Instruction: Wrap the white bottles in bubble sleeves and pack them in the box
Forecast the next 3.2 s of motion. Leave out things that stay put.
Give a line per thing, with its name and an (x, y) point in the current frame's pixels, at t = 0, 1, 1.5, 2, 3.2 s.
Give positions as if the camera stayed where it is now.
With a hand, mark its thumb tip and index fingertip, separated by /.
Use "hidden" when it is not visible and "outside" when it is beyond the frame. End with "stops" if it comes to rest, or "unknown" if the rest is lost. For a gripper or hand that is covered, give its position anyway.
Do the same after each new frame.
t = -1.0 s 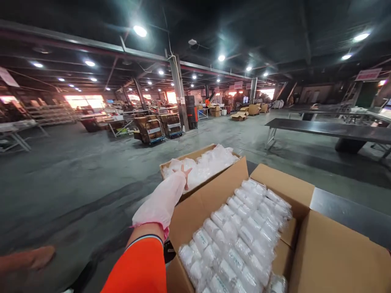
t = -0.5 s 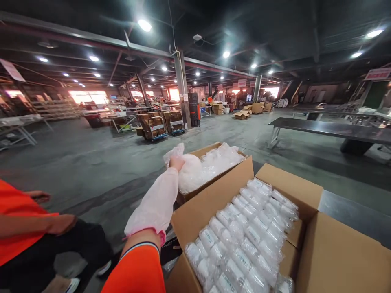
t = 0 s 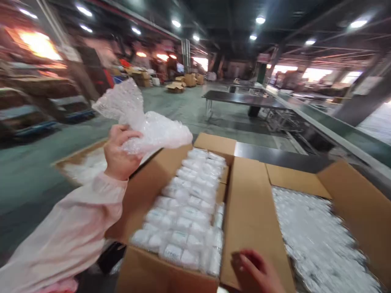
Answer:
bunch of bubble sleeves: (144, 126) (301, 257) (301, 258) (302, 256) (303, 265)
left hand: (149, 146)/(142, 140) outside/(306, 292) outside (305, 286)/(302, 282) outside
right hand: (244, 265)/(241, 262) outside outside outside outside

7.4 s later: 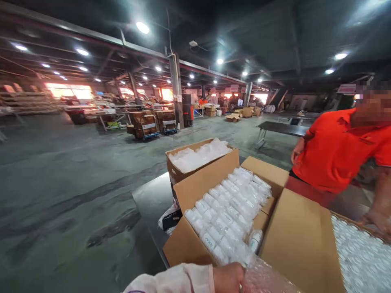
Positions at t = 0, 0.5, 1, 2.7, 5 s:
white bottle: hidden outside (268, 258) (257, 238) hidden
bubble sleeve: hidden outside (271, 257) (257, 238) hidden

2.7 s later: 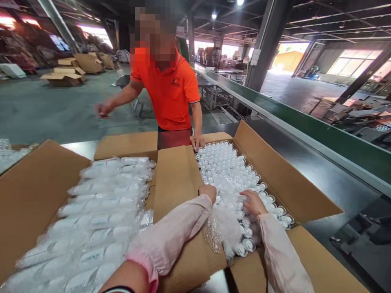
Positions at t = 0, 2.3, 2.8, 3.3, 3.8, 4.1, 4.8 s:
white bottle: hidden (169, 262) outside outside outside outside (123, 279)
bubble sleeve: hidden (178, 257) (168, 284) outside outside outside (127, 273)
left hand: (213, 195)/(212, 194) (178, 262)/(178, 264) unknown
right hand: (247, 201)/(239, 194) outside outside outside outside (169, 271)/(169, 277) (149, 251)/(155, 250)

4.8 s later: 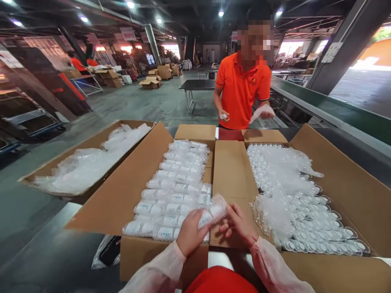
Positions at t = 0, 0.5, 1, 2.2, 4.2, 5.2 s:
white bottle: (210, 215) (205, 195) (208, 190) hidden hidden hidden
bubble sleeve: (212, 212) (205, 193) (208, 190) hidden hidden hidden
white bottle: hidden hidden hidden (261, 179) hidden (223, 264)
bubble sleeve: hidden hidden (264, 209) (279, 213) (226, 241) (226, 245)
left hand: (208, 220)/(208, 211) (208, 205)/(207, 198) (229, 197)/(231, 193) (259, 173)/(255, 174) unknown
right hand: (226, 206)/(225, 209) (257, 218)/(256, 214) (264, 217)/(264, 216) (289, 216)/(280, 215) (237, 248)/(229, 232) (233, 241)/(228, 239)

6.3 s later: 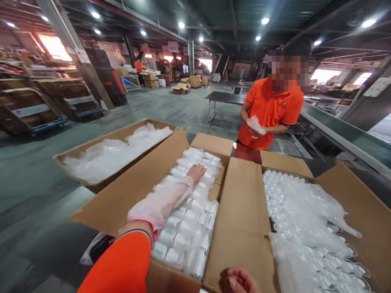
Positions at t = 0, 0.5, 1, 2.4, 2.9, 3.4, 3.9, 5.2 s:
white bottle: hidden hidden hidden outside (208, 292) (211, 264) hidden hidden
bubble sleeve: hidden (293, 285) outside (230, 279) (226, 267) (222, 243) (234, 259) outside
left hand: (203, 174)/(205, 173) (227, 193)/(231, 190) (284, 233)/(282, 232) outside/(238, 275) (218, 285)/(226, 277) (212, 263)/(214, 256) unknown
right hand: (230, 277)/(227, 277) (300, 275)/(332, 284) outside/(299, 292) (234, 267)/(227, 270) (226, 291)/(218, 272) (235, 279)/(228, 276) outside/(210, 283) outside/(233, 288)

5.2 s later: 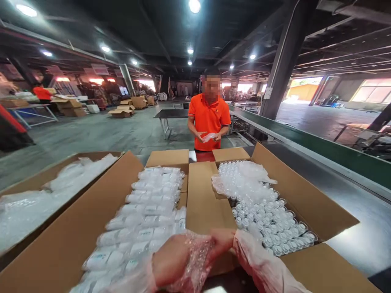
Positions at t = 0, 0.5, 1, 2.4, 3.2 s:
white bottle: hidden (193, 247) (191, 265) (181, 184) hidden
bubble sleeve: (194, 260) (196, 236) (193, 262) (181, 184) hidden
bubble sleeve: (221, 184) (221, 184) (221, 184) (216, 180) (232, 221)
right hand: (205, 259)/(199, 251) (207, 252)/(204, 253) (205, 268)/(202, 243) (214, 193)/(217, 190) (206, 234)/(205, 222)

